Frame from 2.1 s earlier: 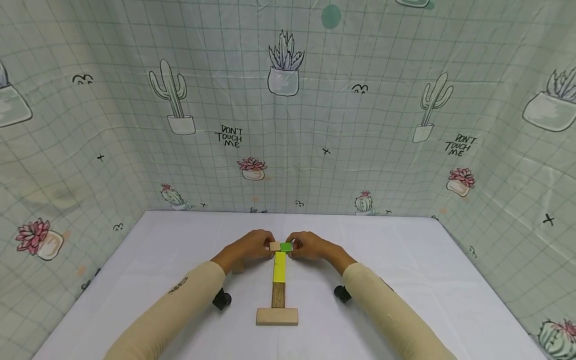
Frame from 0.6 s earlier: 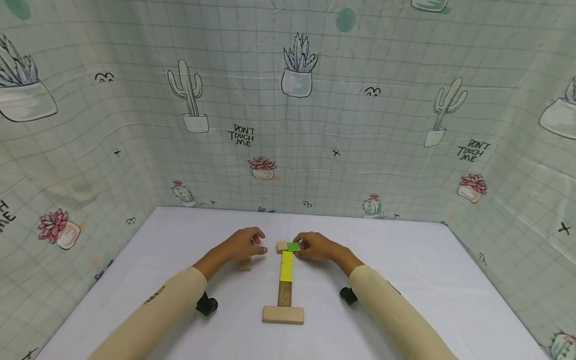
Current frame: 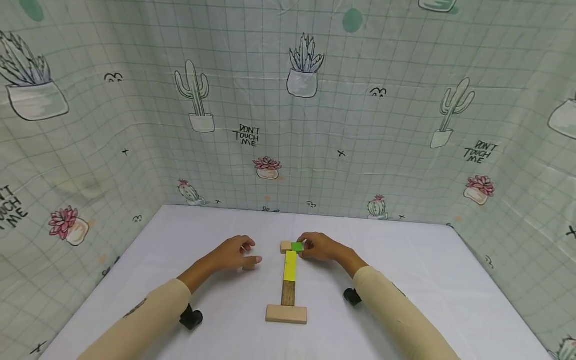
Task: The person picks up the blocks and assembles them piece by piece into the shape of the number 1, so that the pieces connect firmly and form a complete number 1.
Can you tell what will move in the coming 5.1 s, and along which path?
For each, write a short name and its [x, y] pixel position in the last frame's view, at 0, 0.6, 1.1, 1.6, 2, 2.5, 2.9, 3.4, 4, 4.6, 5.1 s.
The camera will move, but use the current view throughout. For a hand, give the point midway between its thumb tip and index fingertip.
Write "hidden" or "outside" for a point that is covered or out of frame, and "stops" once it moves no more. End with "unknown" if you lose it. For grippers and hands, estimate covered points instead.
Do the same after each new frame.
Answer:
small plain wooden cube: [248, 265] [249, 262] [250, 261] [250, 261] [249, 262] [249, 261] [249, 262] [251, 262] [254, 261] [259, 261] [262, 260]
left hand: [261, 251] [252, 261] [251, 263] [251, 263] [252, 263] [252, 263] [252, 263] [253, 263] [257, 263] [262, 262] [265, 262]

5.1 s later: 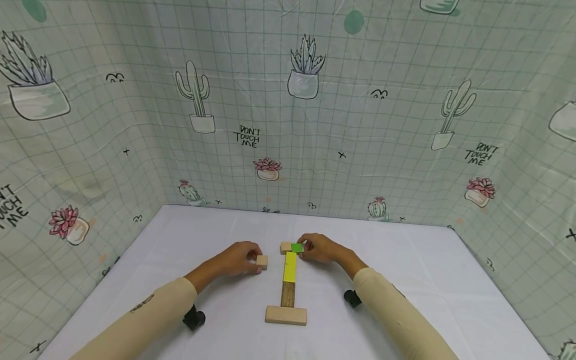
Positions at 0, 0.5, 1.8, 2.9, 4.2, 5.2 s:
small plain wooden cube: [262, 261] [265, 260] [271, 254] [273, 251] stops
left hand: [264, 263] [268, 262] [273, 255] [275, 253] stops

